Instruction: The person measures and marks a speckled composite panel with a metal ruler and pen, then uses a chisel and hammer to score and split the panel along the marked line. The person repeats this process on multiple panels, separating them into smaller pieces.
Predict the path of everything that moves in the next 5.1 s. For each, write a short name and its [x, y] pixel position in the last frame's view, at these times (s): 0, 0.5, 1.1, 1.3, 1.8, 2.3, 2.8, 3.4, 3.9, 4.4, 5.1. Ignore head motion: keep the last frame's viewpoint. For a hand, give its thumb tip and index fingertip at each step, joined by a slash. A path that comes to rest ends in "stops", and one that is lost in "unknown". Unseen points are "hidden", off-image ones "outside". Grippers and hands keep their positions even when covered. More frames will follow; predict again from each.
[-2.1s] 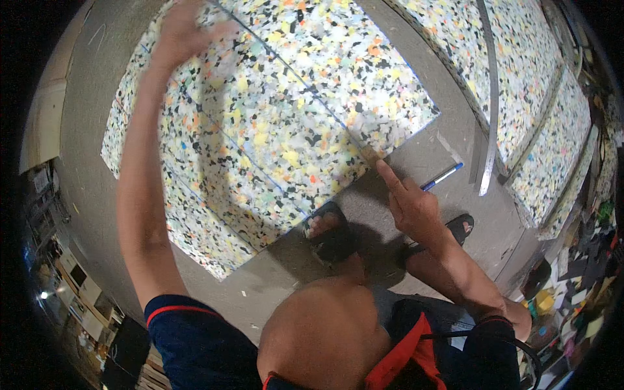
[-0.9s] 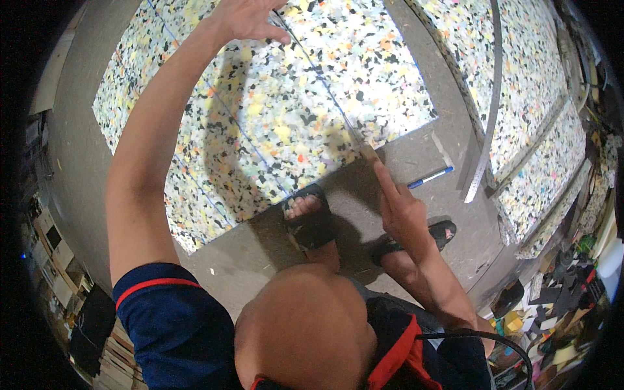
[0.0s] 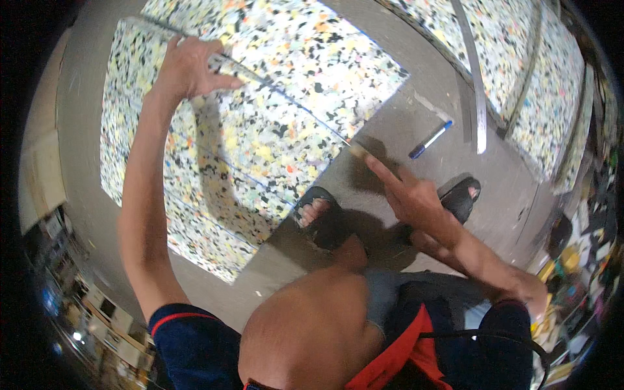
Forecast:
long knife with wooden handle: [355, 148] [384, 178] [391, 188] [372, 169] [392, 189] [391, 186] [383, 181] [396, 195] [453, 61] outside outside
speckled foam panel: [215, 156] [213, 155] [219, 155] [219, 155] [219, 159] [218, 158] [218, 156] [222, 155] [222, 145] [195, 145] [235, 87]
speckled foam strip: [297, 54] [297, 54] [297, 54] [297, 54] [297, 54] [297, 54] [297, 54] [297, 54] [297, 54] [270, 31] hidden
left hand: [230, 86]/[213, 49] [233, 84]/[212, 57] [242, 90]/[224, 64] [246, 92]/[222, 66] [240, 95]/[216, 67] [239, 92]/[211, 66] [238, 91]/[210, 65] [235, 98]/[207, 68] [236, 82]/[216, 73] [250, 111]/[229, 94] [218, 78]/[201, 72]
right hand: [392, 188]/[373, 156] [416, 219]/[403, 189] [420, 222]/[404, 194] [404, 208]/[390, 180] [421, 225]/[406, 195] [417, 219]/[402, 189] [413, 215]/[397, 183] [420, 224]/[409, 190] [472, 105]/[482, 76] [337, 45]/[363, 30] unknown

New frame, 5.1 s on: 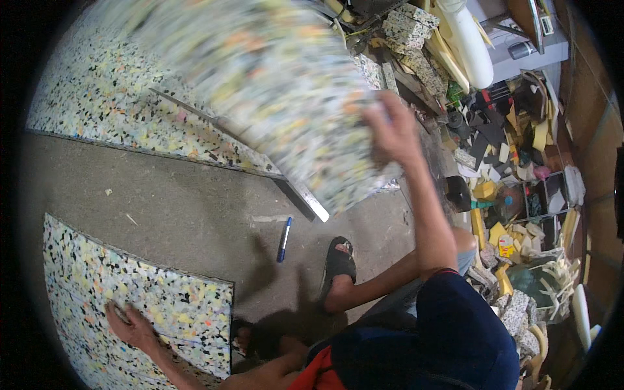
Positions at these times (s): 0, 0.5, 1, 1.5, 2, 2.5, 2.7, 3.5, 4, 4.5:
long knife with wooden handle: [234, 135] [234, 135] [241, 108] [233, 137] [189, 197] [124, 259] [117, 267] [111, 274] [99, 268] [104, 271]
speckled foam panel: [137, 307] [138, 320] [143, 320] [140, 321] [138, 321] [130, 330] [132, 317] [131, 321] stops
speckled foam strip: [268, 83] [294, 192] stops
left hand: [122, 305]/[108, 302] [124, 373]/[120, 383] outside outside outside unknown
right hand: [363, 112]/[367, 100] [346, 131]/[354, 121] [246, 155]/[248, 130] [234, 189]/[239, 182] [190, 245]/[191, 233] [145, 311]/[118, 292] [138, 313]/[114, 299] [132, 317]/[104, 305] [119, 309]/[90, 297] [124, 311]/[92, 301]

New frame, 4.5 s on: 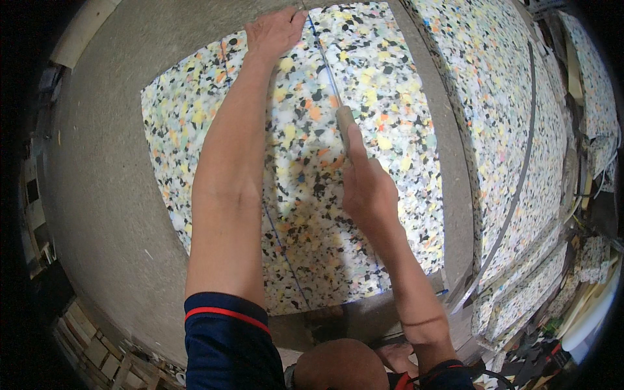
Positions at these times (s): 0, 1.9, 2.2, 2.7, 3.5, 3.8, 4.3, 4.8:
long knife with wooden handle: [342, 108] [343, 117] [339, 85] [338, 94] [363, 169] [356, 138] [353, 146] [357, 154]
left hand: [302, 15]/[288, 15] [304, 20]/[288, 13] [306, 11]/[293, 6] [303, 10]/outside [303, 15]/[276, 11] [306, 29]/outside [304, 36]/outside [304, 31]/outside
right hand: [354, 166]/[355, 116] [363, 179]/[358, 131] [357, 145]/[357, 93] [358, 152]/[359, 100] [376, 232]/[380, 189] [370, 204]/[372, 151] [368, 208]/[369, 164] [371, 217]/[375, 171]

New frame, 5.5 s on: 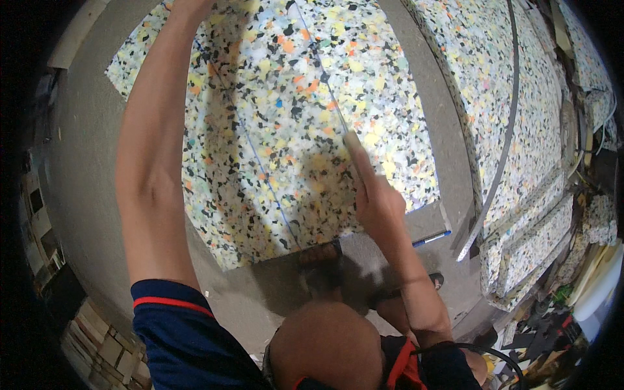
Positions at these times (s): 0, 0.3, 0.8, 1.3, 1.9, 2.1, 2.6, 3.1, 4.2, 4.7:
long knife with wooden handle: [349, 134] [360, 165] [370, 196] [367, 189] [375, 211] [363, 175] [370, 204] [376, 229] [377, 244] [374, 243]
speckled foam panel: [273, 105] [273, 106] [279, 110] [293, 127] [293, 135] [294, 134] [294, 140] [293, 148] [288, 156] [281, 156]
left hand: outside outside outside [304, 80]/[313, 38] [305, 77]/[294, 40] [303, 77]/[297, 42] [305, 99]/[322, 54] [315, 101]/[315, 62] [315, 118]/[309, 75] [313, 115]/[309, 75]
right hand: [363, 186]/[360, 146] [370, 215]/[373, 180] [381, 243]/[383, 213] [376, 236]/[380, 205] [384, 254]/[386, 226] [372, 224]/[374, 192] [378, 248]/[382, 220] [381, 271]/[386, 245] [384, 282]/[385, 258] [383, 280]/[385, 257]

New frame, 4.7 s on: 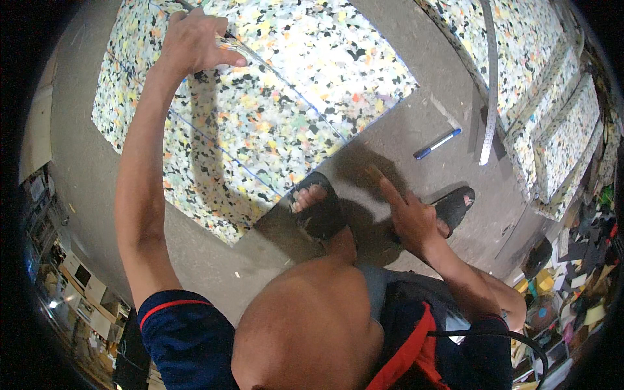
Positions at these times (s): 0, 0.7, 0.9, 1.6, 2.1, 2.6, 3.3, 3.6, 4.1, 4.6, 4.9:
long knife with wooden handle: [370, 168] [390, 191] [375, 174] [360, 158] [370, 171] [380, 177] [473, 164] [491, 10] outside stops
speckled foam panel: [226, 117] [218, 122] [214, 123] [212, 129] [214, 124] [214, 126] [212, 117] [186, 96] [187, 83] [210, 89] [211, 97]
speckled foam strip: [317, 54] [317, 54] [317, 54] [317, 54] [317, 54] [317, 54] [317, 54] [317, 54] outside [555, 26] [571, 92]
left hand: [237, 65]/[215, 33] [236, 68]/[214, 35] [235, 68]/[216, 34] [231, 76]/[206, 40] [230, 77]/[205, 42] [224, 72]/[205, 38] [203, 48]/[189, 42] [261, 62]/[240, 39] [235, 76]/[214, 66] [163, 144]/[156, 165] [163, 148]/[160, 169]
right hand: [395, 208]/[385, 181] [409, 227]/[399, 200] [395, 209]/[383, 183] [385, 195]/[373, 167] [389, 205]/[377, 174] [399, 210]/[387, 181] [495, 181]/[500, 166] [499, 46]/[509, 35] [354, 29]/[387, 16] [584, 119]/[597, 113] [578, 152]/[574, 152]

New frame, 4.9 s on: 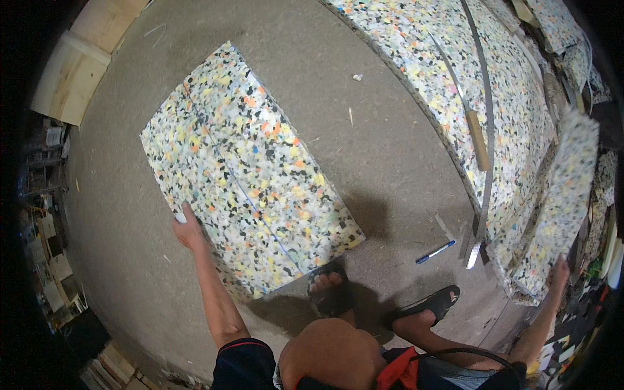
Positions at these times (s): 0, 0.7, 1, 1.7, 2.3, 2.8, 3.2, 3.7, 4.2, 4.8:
long knife with wooden handle: [470, 112] [480, 107] [448, 103] [262, 108] [257, 110] [252, 98] [255, 105] [251, 98] [250, 95] [257, 110]
speckled foam panel: [239, 175] [273, 144] [268, 150] [267, 146] [269, 147] [268, 146] [270, 148] [267, 149] stops
speckled foam strip: [564, 200] [549, 223] stops
left hand: [185, 203]/[175, 218] [199, 179]/[196, 185] [197, 190]/[201, 196] [201, 55]/[197, 57] [211, 48]/[208, 53] [211, 49]/[206, 55] [211, 49]/[209, 58] [212, 52]/[207, 57] [207, 49]/[206, 54] [210, 48]/[207, 51]
right hand: [563, 256]/[560, 256] [483, 146]/[493, 136] [444, 156]/[452, 150] [278, 159]/[264, 118] [276, 158]/[257, 116] [268, 143]/[259, 107] [272, 150]/[257, 108] [270, 143]/[257, 106] [269, 137]/[255, 101] [277, 157]/[256, 115]

